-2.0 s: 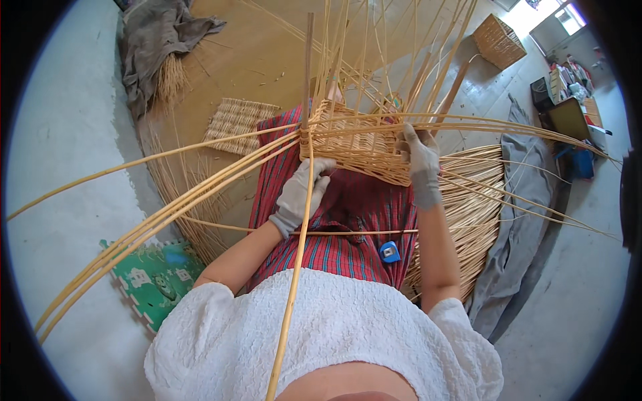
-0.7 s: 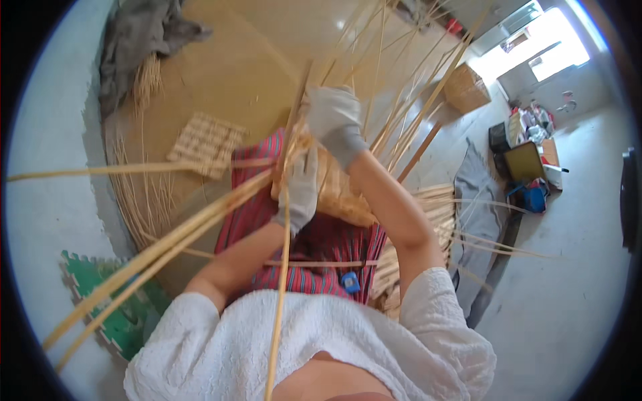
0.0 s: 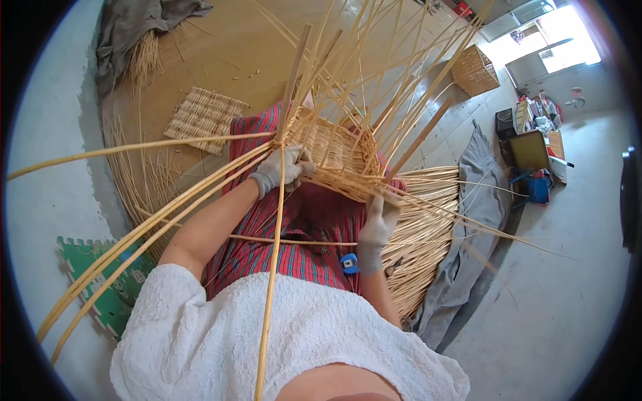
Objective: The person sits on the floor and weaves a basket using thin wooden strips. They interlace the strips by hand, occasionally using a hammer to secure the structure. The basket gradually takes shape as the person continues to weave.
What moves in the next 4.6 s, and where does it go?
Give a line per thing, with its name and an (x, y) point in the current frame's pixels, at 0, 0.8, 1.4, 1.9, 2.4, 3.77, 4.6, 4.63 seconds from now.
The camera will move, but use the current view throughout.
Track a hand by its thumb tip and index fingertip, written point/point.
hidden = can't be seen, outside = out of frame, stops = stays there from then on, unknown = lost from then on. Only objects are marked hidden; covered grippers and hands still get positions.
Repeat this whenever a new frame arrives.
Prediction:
left hand: (312, 166)/(308, 166) (327, 147)/(314, 148) (356, 165)/(345, 173) (314, 165)/(336, 155) (280, 173)/(277, 161) (304, 159)/(289, 130) (308, 148)/(284, 131) (308, 146)/(283, 131)
right hand: (370, 196)/(380, 187) (380, 188)/(381, 183) (404, 144)/(416, 129) (356, 182)/(361, 164) (338, 198)/(353, 174) (371, 173)/(374, 167) (364, 100)/(362, 92) (369, 113)/(368, 105)

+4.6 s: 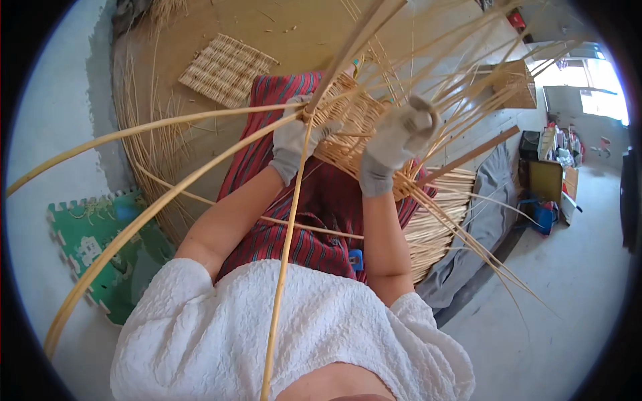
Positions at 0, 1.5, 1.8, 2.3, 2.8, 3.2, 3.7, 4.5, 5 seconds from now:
partly woven wicker basket with long loose strips: (357, 132) (368, 148) (373, 152) (378, 157) (373, 164) (375, 151) (368, 147) (377, 150) (371, 147)
left hand: (340, 126)/(314, 102) (401, 159)/(398, 150) (403, 167)/(392, 168) (388, 188)/(424, 170) (416, 184)/(417, 165) (432, 112)/(422, 110) (352, 164)/(350, 147) (297, 136)/(308, 104) (296, 145)/(305, 113)
right hand: (421, 112)/(420, 101) (457, 196)/(470, 195) (496, 129)/(517, 117) (475, 187)/(474, 182) (411, 188)/(427, 173) (401, 164)/(416, 170) (427, 159)/(437, 161) (335, 76)/(372, 57) (364, 33)/(352, 38)

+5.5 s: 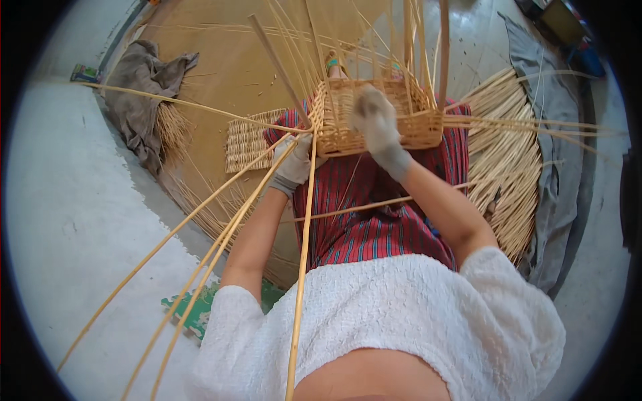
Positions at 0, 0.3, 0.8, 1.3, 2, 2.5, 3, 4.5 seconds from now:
partly woven wicker basket with long loose strips: (377, 117) (375, 115) (367, 114) (364, 117) (368, 121) (376, 124) (374, 121) (354, 113)
left hand: (328, 156)/(320, 130) (351, 159)/(332, 130) (355, 118)/(353, 125) (360, 111)/(341, 121) (401, 113)/(393, 121) (300, 156)/(296, 153) (299, 120)/(284, 105) (340, 160)/(329, 148)
right hand: (359, 100)/(351, 106) (407, 120)/(386, 124) (354, 63)/(349, 37) (428, 107)/(423, 106) (460, 114)/(464, 97) (336, 202)/(325, 181) (337, 244)/(347, 223) (401, 70)/(397, 50)

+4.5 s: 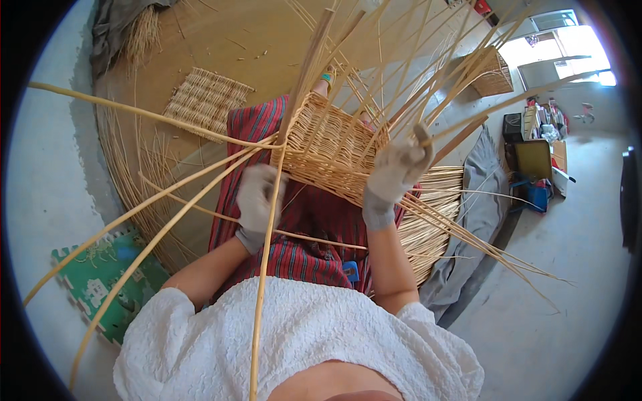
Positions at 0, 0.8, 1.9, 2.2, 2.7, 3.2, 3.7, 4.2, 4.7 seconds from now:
partly woven wicker basket with long loose strips: (334, 148) (339, 161) (357, 164) (339, 154) (338, 154) (340, 156) (340, 150) (338, 158) (350, 160)
left hand: (294, 183)/(291, 166) (362, 150)/(341, 132) (302, 154)/(296, 132) (286, 155)/(284, 133) (320, 147)/(330, 132) (337, 144)/(331, 145) (368, 154)/(363, 147) (389, 152)/(375, 136) (267, 112)/(274, 109)
right hand: (411, 151)/(417, 131) (426, 195)/(425, 187) (239, 241)/(221, 231) (378, 156)/(380, 147) (385, 133)/(392, 118) (411, 184)/(408, 173) (424, 166)/(439, 158) (442, 194)/(436, 189) (420, 168)/(427, 174)

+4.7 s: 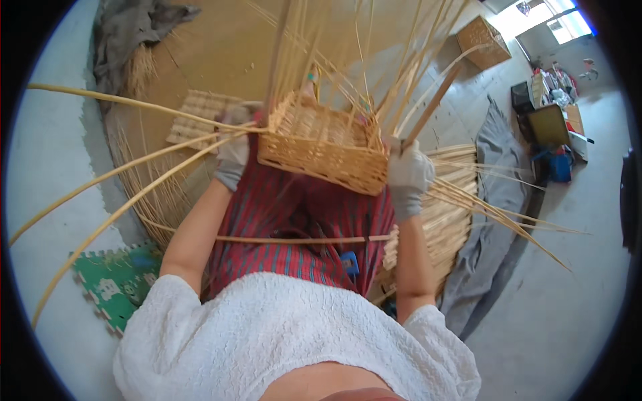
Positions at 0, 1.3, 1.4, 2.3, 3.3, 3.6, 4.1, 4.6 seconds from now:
partly woven wicker basket with long loose strips: (325, 144) (354, 124) (347, 127) (334, 147) (330, 137) (328, 137) (323, 140) (323, 142)
left hand: (241, 115)/(249, 112) (266, 54)/(296, 76) (262, 64)/(291, 85) (250, 152)/(254, 139) (300, 147)/(286, 124) (302, 143)/(286, 123) (296, 122)/(286, 124) (292, 128)/(281, 118)
right hand: (401, 139)/(412, 146) (434, 121)/(439, 130) (425, 131)/(430, 139) (209, 213)/(203, 179) (360, 154)/(362, 146) (352, 169)/(353, 161) (299, 58)/(307, 40) (365, 156)/(367, 146)

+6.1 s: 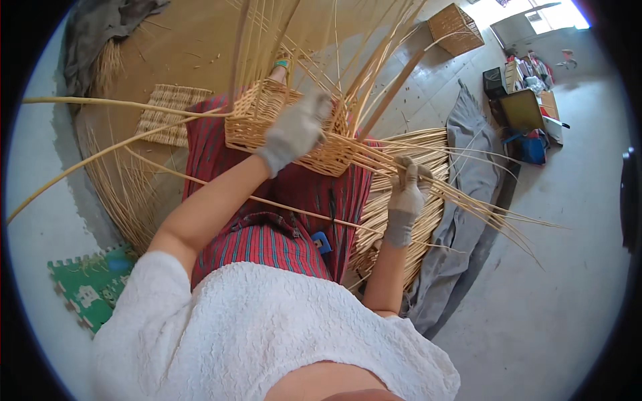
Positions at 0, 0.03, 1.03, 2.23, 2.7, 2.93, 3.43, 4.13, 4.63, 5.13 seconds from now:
left hand: (326, 115)/(320, 113) (334, 127)/(327, 123) (320, 131)/(323, 121) (210, 115)/(214, 90) (240, 147)/(239, 132) (241, 138)/(232, 117) (225, 116)/(225, 112) (246, 110)/(247, 104) (256, 108)/(249, 110) (255, 100)/(255, 113)
right hand: (411, 163)/(417, 161) (411, 162)/(416, 160) (364, 137)/(381, 120) (181, 144)/(178, 114) (183, 188)/(197, 186) (167, 151)/(175, 148) (120, 49)/(111, 49) outside outside (336, 138)/(305, 140)

